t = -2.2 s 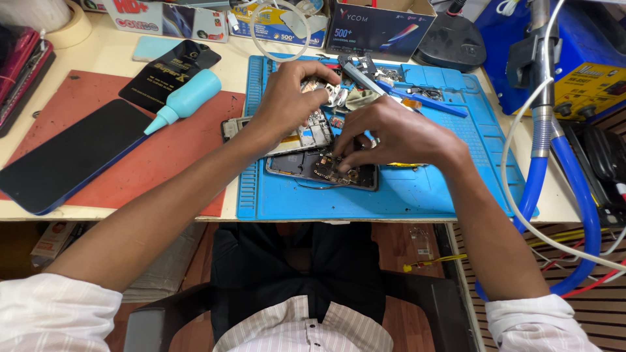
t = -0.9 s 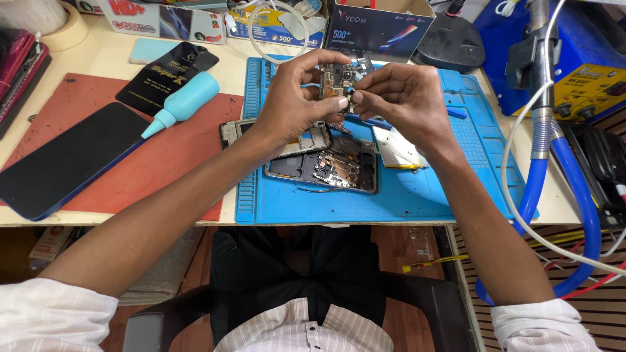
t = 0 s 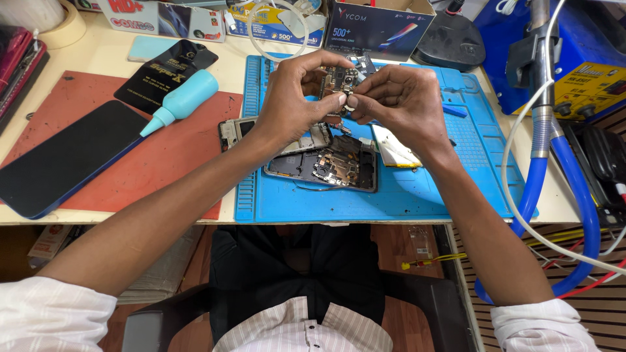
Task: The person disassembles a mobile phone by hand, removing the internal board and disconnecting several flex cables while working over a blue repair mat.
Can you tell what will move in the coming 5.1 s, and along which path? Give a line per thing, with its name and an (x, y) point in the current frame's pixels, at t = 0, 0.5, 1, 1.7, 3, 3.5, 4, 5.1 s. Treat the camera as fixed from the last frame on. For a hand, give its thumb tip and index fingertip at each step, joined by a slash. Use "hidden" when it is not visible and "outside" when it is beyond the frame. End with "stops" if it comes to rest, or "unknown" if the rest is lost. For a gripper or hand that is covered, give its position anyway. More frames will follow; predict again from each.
phone circuit board with copper shield: (337, 90) (335, 90) (333, 91) (335, 91) (335, 91) (325, 78) (326, 81) (333, 73)
left hand: (345, 99)/(352, 66) (343, 99)/(351, 74) (345, 98)/(349, 78) (345, 100)/(351, 73) (346, 98)/(346, 75) (337, 84)/(339, 67) (338, 93)/(340, 65) (342, 88)/(344, 56)
right hand: (351, 98)/(358, 92) (350, 100)/(356, 94) (347, 102)/(355, 96) (351, 101)/(358, 93) (349, 104)/(358, 96) (298, 312)/(290, 311) unknown

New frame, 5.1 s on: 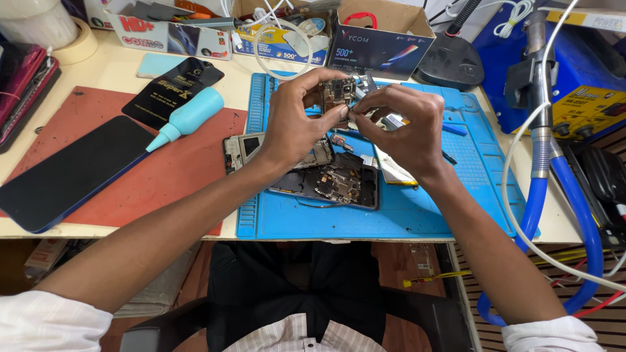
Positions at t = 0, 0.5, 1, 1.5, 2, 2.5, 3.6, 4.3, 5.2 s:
phone circuit board with copper shield: (337, 97) (341, 96) (339, 98) (340, 101) (336, 104) (338, 102) (341, 105) (346, 109) (326, 108)
left hand: (346, 111)/(348, 81) (350, 108)/(352, 84) (352, 109)/(354, 91) (349, 110)/(353, 91) (345, 115)/(347, 94) (348, 117)/(346, 88) (345, 108)/(342, 87) (349, 119)/(349, 103) (327, 86)/(334, 92)

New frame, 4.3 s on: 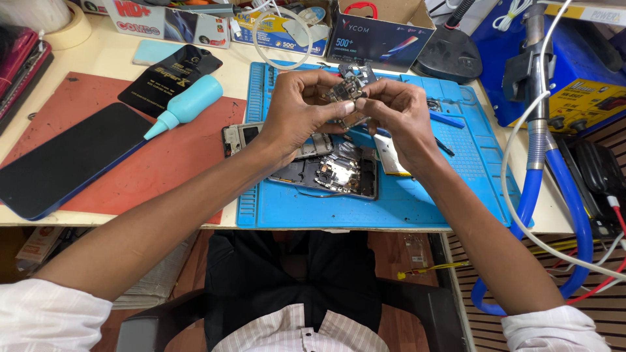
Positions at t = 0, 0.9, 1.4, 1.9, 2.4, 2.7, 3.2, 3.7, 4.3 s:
phone circuit board with copper shield: (347, 98) (327, 97) (320, 100) (315, 96) (318, 102) (315, 108) (311, 117) (312, 102) hidden
left hand: (350, 108)/(350, 91) (329, 73)/(335, 80) (327, 75)/(331, 74) (321, 73)/(324, 63) (336, 83)/(335, 83) (346, 90)/(336, 103) (309, 163)/(324, 129) (335, 138)/(327, 115) (357, 107)/(337, 113)
right hand: (360, 105)/(359, 104) (357, 105)/(355, 97) (348, 150)/(346, 139) (356, 169)/(345, 155) (357, 143)/(351, 131) (355, 162)/(345, 139) (359, 151)/(350, 134) (350, 147)/(343, 129) (357, 147)/(350, 135)

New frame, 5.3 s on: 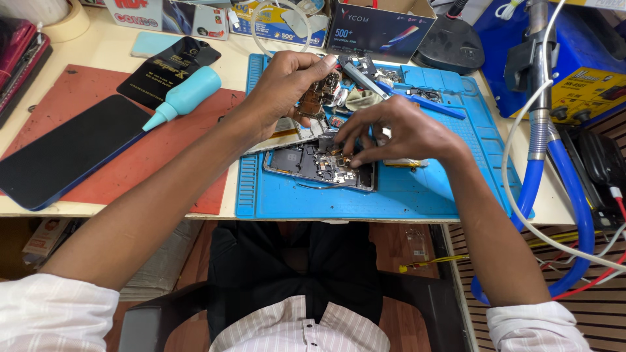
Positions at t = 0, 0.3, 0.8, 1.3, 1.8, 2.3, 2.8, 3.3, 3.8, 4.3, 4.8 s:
phone circuit board with copper shield: (319, 96) (319, 95) (324, 101) (329, 106) (339, 110) (342, 109) (345, 111) (345, 115) (340, 116) (339, 117) (343, 113)
left hand: (332, 57)/(335, 84) (330, 55)/(335, 82) (324, 52)/(336, 82) (331, 58)/(341, 88) (335, 97)/(351, 93) (342, 101)/(346, 91) (342, 100)/(344, 91) (344, 102)/(346, 96) (341, 99)/(341, 98) (342, 99)/(342, 98) (346, 103)/(349, 91)
right hand: (354, 161)/(343, 139) (351, 147)/(344, 130) (348, 166)/(338, 151) (366, 126)/(360, 109) (370, 102)/(371, 89) (372, 96)/(374, 80) (363, 94)/(371, 79) (357, 102)/(359, 93) (351, 104)/(356, 90) (350, 108)/(353, 93) (353, 100)/(355, 91)

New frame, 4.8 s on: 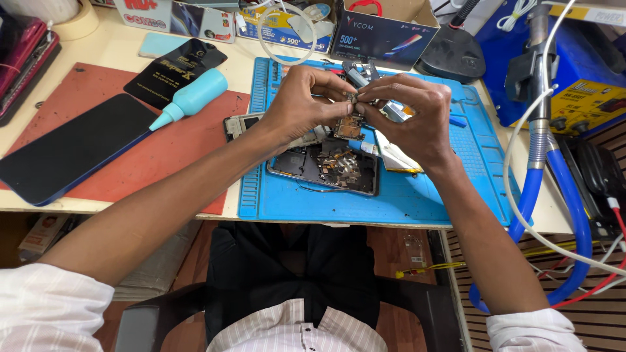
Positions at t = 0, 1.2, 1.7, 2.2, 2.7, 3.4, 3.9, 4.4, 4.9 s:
phone circuit board with copper shield: (349, 117) (355, 104) (344, 98) (346, 100) (344, 99) (342, 97) (345, 99) (333, 90) (330, 92)
left hand: (352, 108)/(355, 96) (356, 114)/(360, 85) (345, 94)/(353, 78) (349, 102)/(357, 81) (350, 101)/(355, 84) (348, 103)/(356, 84) (350, 103)/(357, 81) (337, 91)/(345, 75) (334, 87)/(345, 73)
right hand: (359, 105)/(362, 96) (365, 94)/(367, 87) (364, 97)/(368, 88) (360, 104)/(361, 95) (356, 106)/(357, 95) (355, 104)/(360, 95) (362, 99)/(363, 89) (364, 110)/(360, 94) (359, 150)/(343, 129)

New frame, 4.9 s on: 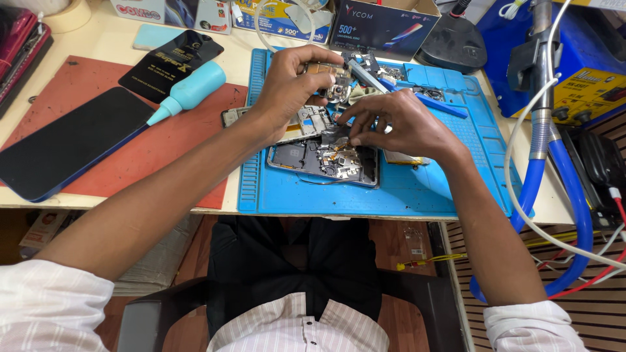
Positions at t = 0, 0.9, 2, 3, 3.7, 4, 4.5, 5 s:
phone circuit board with copper shield: (329, 83) (322, 71) (290, 121) (299, 121) (294, 112) (291, 119) (295, 115) (301, 109)
silver phone midframe: (277, 125) (286, 103) (278, 111) stops
metal cover plate with black film: (340, 155) (340, 155) (339, 159) (335, 149) (333, 121) (328, 136) stops
left hand: (332, 79)/(343, 64) (340, 25)/(336, 64) (310, 132)/(314, 125) (334, 122)/(318, 128) (325, 116)/(315, 116) (319, 133)/(312, 129) (319, 139)/(311, 132) (316, 140)/(318, 122)
right hand: (357, 142)/(342, 122) (317, 115)/(306, 99) (338, 150)/(336, 129) (353, 140)/(360, 128) (357, 123)/(356, 103) (362, 132)/(352, 113) (373, 136)/(355, 111) (356, 148)/(351, 138)

